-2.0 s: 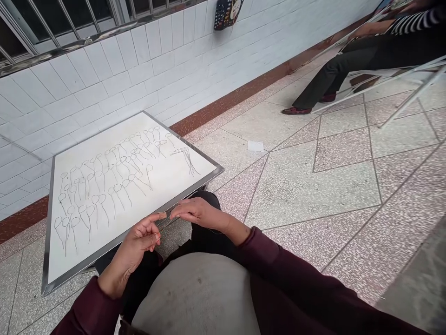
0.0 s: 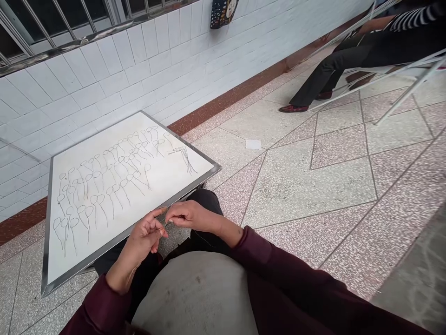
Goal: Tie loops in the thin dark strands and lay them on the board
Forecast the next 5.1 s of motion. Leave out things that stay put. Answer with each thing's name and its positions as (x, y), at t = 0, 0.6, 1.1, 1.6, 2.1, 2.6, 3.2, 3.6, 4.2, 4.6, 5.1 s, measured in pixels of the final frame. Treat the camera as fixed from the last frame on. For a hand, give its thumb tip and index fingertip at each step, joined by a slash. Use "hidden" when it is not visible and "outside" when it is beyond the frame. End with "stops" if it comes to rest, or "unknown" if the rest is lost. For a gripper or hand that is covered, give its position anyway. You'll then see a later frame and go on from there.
thin dark strand: (164, 224) (162, 215) (169, 208) (171, 207) (168, 207) (167, 210) (164, 211) (164, 211) (162, 213) (162, 210) (159, 211)
left hand: (167, 227)/(165, 210) (142, 225)/(140, 210) (168, 211)/(162, 194) (170, 207)/(166, 191) (168, 206)/(161, 189) (167, 205)/(161, 190) (162, 205)/(159, 190) (160, 206)/(158, 191) (156, 205)/(154, 191) stops
right hand: (171, 218)/(166, 223) (179, 200)/(175, 201) (173, 209)/(171, 206) (175, 206)/(175, 208) (171, 208)/(168, 207) (170, 211)/(167, 210) (167, 213)/(166, 211) (168, 214)/(164, 211) (167, 215)/(164, 212) (169, 213)/(165, 212) (169, 213)/(161, 212)

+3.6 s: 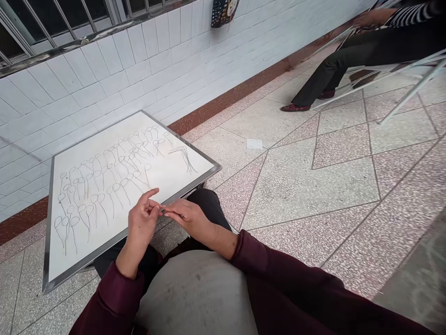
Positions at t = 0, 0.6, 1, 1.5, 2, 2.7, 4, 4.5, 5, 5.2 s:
thin dark strand: (163, 210) (162, 212) (161, 210) (158, 210) (158, 211) (155, 213) (159, 220) (156, 218) stops
left hand: (160, 205)/(158, 190) (156, 204)/(154, 190) (153, 203)/(150, 189) (155, 204)/(152, 191) (154, 205)/(152, 192) (133, 202)/(129, 191) (152, 205)/(155, 200) (143, 206)/(146, 203) stops
right hand: (167, 213)/(163, 211) (166, 214)/(163, 211) (168, 212)/(164, 211) (169, 212)/(160, 211) (168, 212)/(160, 212) (178, 214)/(172, 217) (167, 221)/(164, 227) (169, 224)/(161, 225) (163, 221)/(159, 219) (164, 222)/(158, 222)

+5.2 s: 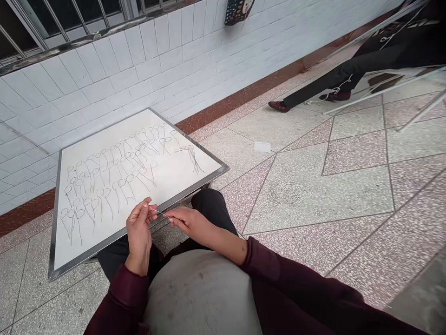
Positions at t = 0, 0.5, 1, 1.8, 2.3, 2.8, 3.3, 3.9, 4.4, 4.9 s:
left hand: (148, 202)/(150, 200) (148, 203)/(151, 202) (147, 204)/(151, 202) (147, 206)/(153, 202) (153, 206)/(155, 201) (155, 205)/(156, 202) (154, 206)/(157, 203) (153, 208)/(155, 205) (154, 209)/(156, 206) (158, 210)/(160, 207)

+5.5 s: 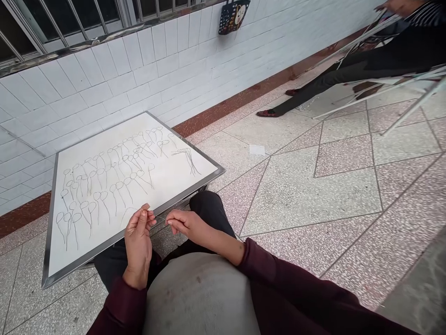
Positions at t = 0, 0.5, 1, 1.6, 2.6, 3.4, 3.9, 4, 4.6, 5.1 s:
thin dark strand: (146, 212) (138, 213) (153, 216) (152, 216) (156, 218) (159, 220) (163, 220) (162, 220) (153, 215) (144, 210)
left hand: (146, 211)/(147, 207) (147, 212)/(148, 208) (147, 212)/(148, 208) (145, 212)/(147, 209) (152, 214)/(154, 210) (153, 214)/(155, 211) (155, 214)/(158, 211) (153, 213)/(155, 209) (157, 212)/(159, 209) (152, 210)/(153, 207)

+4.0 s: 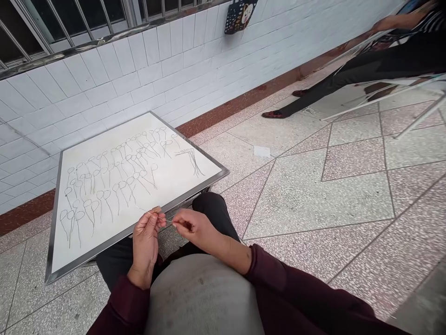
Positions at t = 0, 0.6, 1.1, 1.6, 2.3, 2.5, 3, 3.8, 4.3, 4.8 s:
thin dark strand: (164, 221) (156, 215) (146, 210) (158, 213) (159, 216) (159, 215) (171, 208) (194, 157) (194, 157) hidden
left hand: (156, 213)/(158, 209) (159, 212)/(162, 209) (154, 210)/(156, 207) (155, 208)/(156, 205) (156, 209)/(158, 206) (156, 209)/(158, 206) (168, 212)/(171, 207) (157, 211)/(156, 209) (154, 209)/(151, 207) (150, 208)/(151, 206)
right hand: (173, 223)/(175, 228) (167, 225)/(166, 225) (173, 229)/(173, 230) (169, 223)/(167, 224) (169, 221)/(169, 227) (169, 222)/(169, 227) (175, 208)/(172, 211) (197, 159)/(195, 161) (196, 158)/(196, 161) (176, 185)/(173, 187)

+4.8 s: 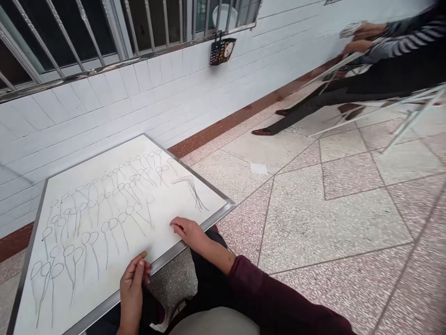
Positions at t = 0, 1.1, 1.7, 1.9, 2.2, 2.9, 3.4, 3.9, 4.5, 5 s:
thin looped strand: (150, 208) (150, 214) (146, 258) (147, 268) (150, 285) (143, 273) (153, 272) (156, 284) (154, 286) (161, 288)
left hand: (144, 262)/(146, 255) (149, 270)/(153, 263) (137, 270)/(134, 251) (141, 278)/(134, 259) (140, 282)/(128, 258) (142, 283)/(126, 260) (156, 286)/(134, 258) (159, 294)/(144, 264) (148, 288)/(144, 266) (159, 293)/(153, 260)
right hand: (174, 224)/(171, 226) (160, 220)/(158, 220) (163, 283)/(164, 278) (163, 290)/(163, 286) (158, 303)/(161, 297) (155, 295)/(154, 279) (155, 274)/(153, 271) (157, 274)/(157, 274) (161, 279)/(149, 270) (167, 279)/(155, 277)

